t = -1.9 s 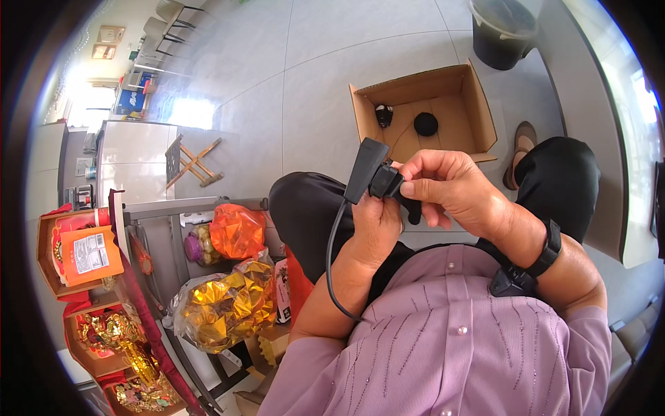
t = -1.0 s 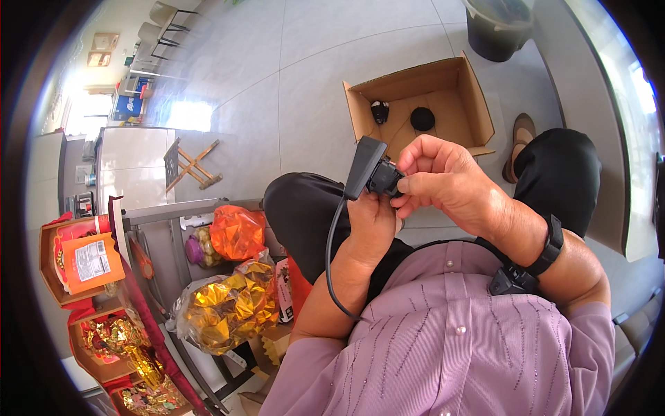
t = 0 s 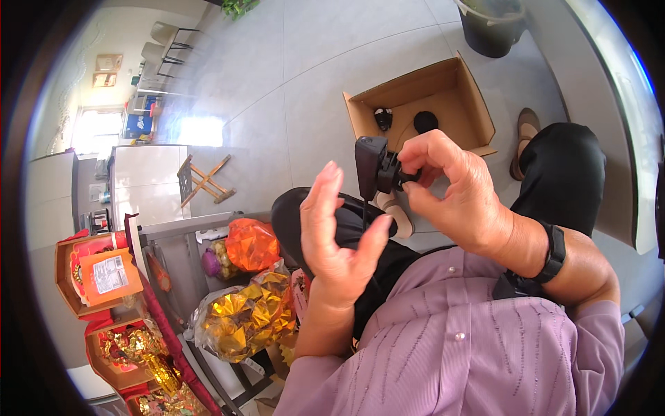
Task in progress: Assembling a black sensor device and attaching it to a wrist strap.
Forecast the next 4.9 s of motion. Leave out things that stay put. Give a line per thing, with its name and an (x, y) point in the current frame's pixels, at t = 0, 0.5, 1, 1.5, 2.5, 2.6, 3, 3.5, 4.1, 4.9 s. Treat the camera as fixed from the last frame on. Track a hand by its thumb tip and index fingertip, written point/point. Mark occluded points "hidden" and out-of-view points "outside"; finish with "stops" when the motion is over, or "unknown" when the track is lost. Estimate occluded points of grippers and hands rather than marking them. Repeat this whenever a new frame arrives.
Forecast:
black sensor device with wrist strap: (372, 167) (366, 175) (363, 176) (314, 231) (333, 231) stops
left hand: (383, 217)/(336, 175) (382, 199)/(342, 166) (364, 205)/(338, 173) (314, 249)/(292, 225) (334, 248)/(325, 232) (336, 248)/(327, 232) (344, 253)/(333, 238) (346, 256)/(336, 251) (352, 259)/(342, 253) (345, 252)/(341, 246)
right hand: (416, 186)/(410, 158) (412, 197)/(397, 168) (412, 191)/(407, 179) (344, 232)/(341, 226) (350, 244)/(356, 244) (347, 243)/(354, 242) (349, 243)/(357, 241) (353, 247)/(359, 248) (354, 244)/(360, 246) (352, 240)/(356, 243)

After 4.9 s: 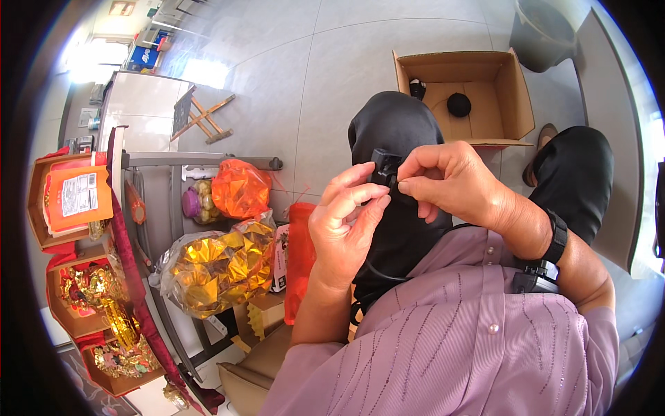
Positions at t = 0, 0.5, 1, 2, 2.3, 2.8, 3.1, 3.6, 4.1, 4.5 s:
left hand: (384, 200)/(383, 191) (380, 199)/(381, 190) (386, 195)/(385, 183) (384, 194)/(379, 194) (382, 195)/(375, 191) (380, 194)/(376, 187) (376, 193)/(375, 188) (375, 198)/(370, 194) (372, 192)/(373, 188) (369, 199)/(367, 196)
right hand: (404, 184)/(405, 190) (398, 187)/(402, 190) (404, 187)/(407, 191) (405, 195)/(404, 181) (400, 199)/(396, 179) (406, 193)/(406, 170) (406, 192)/(401, 169) (403, 190)/(399, 173) (406, 198)/(406, 198) (414, 204)/(409, 200)

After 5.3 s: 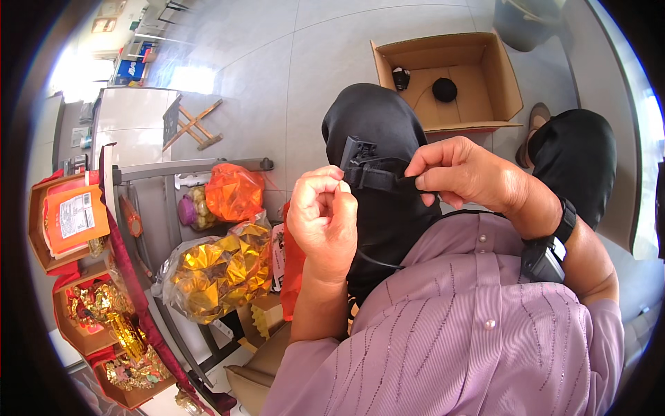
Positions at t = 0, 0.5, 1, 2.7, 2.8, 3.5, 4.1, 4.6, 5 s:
black sensor device with wrist strap: (359, 161) (361, 160) (366, 159) (369, 161) (369, 160) (362, 165) (351, 118) (350, 142) (412, 208)
left hand: (343, 188)/(337, 186) (350, 184)/(340, 185) (359, 191)/(355, 187) (384, 206)/(387, 208) (385, 209)/(387, 210) (320, 210)/(319, 203) (386, 189)/(381, 146) (383, 188)/(385, 143) (388, 203)/(433, 161)
right hand: (422, 185)/(410, 188) (398, 193)/(396, 185) (384, 177)/(390, 184) (403, 186)/(398, 181) (403, 183)/(399, 179) (394, 173)/(390, 172) (405, 140)/(388, 136) (421, 154)/(399, 148) (419, 146)/(411, 143)

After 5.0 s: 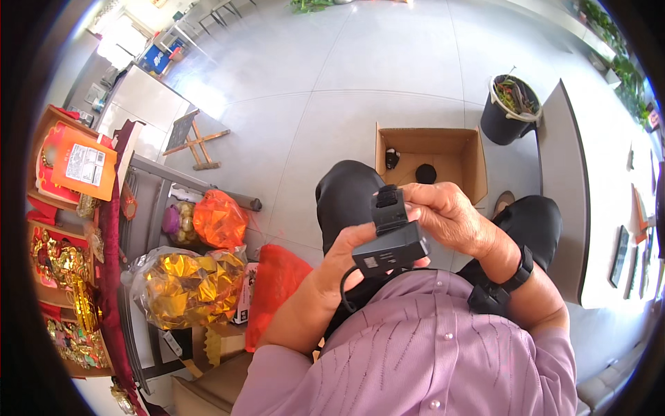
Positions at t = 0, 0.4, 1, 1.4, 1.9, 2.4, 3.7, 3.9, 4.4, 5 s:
black sensor device with wrist strap: (390, 246) (395, 279) (410, 242) (383, 224) (382, 225) (369, 232) (358, 273) (373, 289) (384, 299) (385, 306)
left hand: (376, 238)/(407, 219) (420, 263)/(427, 258) (403, 197)/(409, 189) (395, 183)/(375, 142) (400, 167)/(370, 123) (407, 147)/(423, 114) (444, 217)/(460, 226) (473, 293)/(481, 289) (484, 327)/(493, 324) (498, 361)/(491, 359)
right hand: (400, 208)/(395, 207) (404, 230)/(400, 228) (391, 218)/(399, 215) (387, 209)/(392, 208) (380, 211)/(392, 215) (367, 227)/(383, 232) (438, 183)/(423, 174) (433, 219)/(416, 215) (367, 248)/(354, 253) (334, 263)/(331, 258)

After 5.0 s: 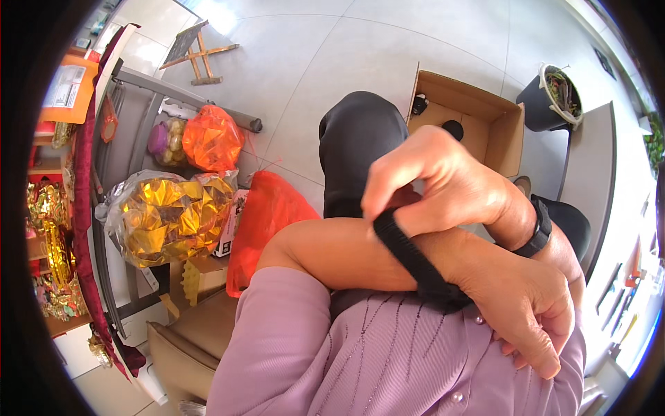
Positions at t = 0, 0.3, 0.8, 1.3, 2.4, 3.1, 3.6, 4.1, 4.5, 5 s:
black sensor device with wrist strap: (442, 295) (439, 293) (407, 263) (413, 232) (399, 204) (386, 218) (365, 230) (326, 232) (353, 196) (351, 188)
left hand: (543, 378)/(527, 370) (536, 368)/(533, 349) (593, 162)/(589, 157) (518, 115)/(510, 111) (460, 101)/(454, 98) outside/(469, 5) (424, 2)/outside outside (374, 33)/(378, 22) (373, 44)/(373, 29)
right hand: (383, 225)/(379, 218) (376, 213)/(378, 209) (393, 225)/(392, 220) (402, 201)/(398, 191) (390, 183)/(389, 182) (402, 166)/(389, 162) (384, 178)/(381, 180) (380, 221)/(371, 216) (392, 193)/(384, 175) (386, 179)/(382, 179)

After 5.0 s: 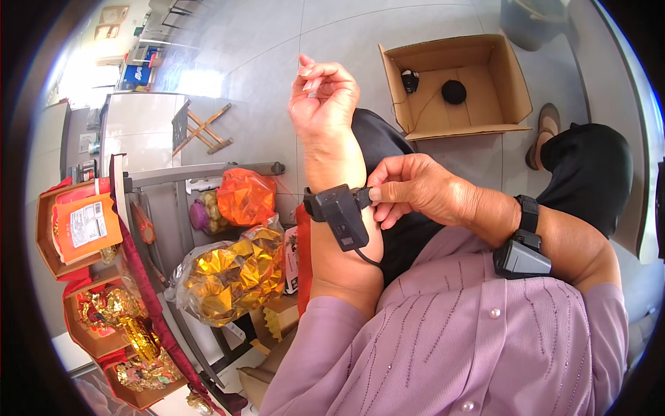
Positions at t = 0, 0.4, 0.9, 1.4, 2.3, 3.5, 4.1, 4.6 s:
black sensor device with wrist strap: (342, 216) (339, 219) (346, 212) (361, 208) (371, 208) (366, 169) (343, 158) (358, 161)
black yarn ball: (454, 92) (454, 92) (454, 92) (454, 92) (454, 92) (461, 95) (464, 113) (448, 59)
left hand: (301, 70)/(296, 55) (304, 69)/(301, 57) (303, 59)/(306, 48) (330, 56)/(330, 46) (360, 45)/(375, 38) (390, 32)/(402, 36) (388, 36)/(390, 42) (363, 0)/(389, 5)
right hand: (371, 194)/(370, 193) (371, 194)/(367, 188) (375, 198)/(371, 187) (379, 198)/(378, 190) (381, 204)/(386, 200) (460, 94)/(464, 80) (466, 118)/(456, 99) (452, 55)/(432, 33)

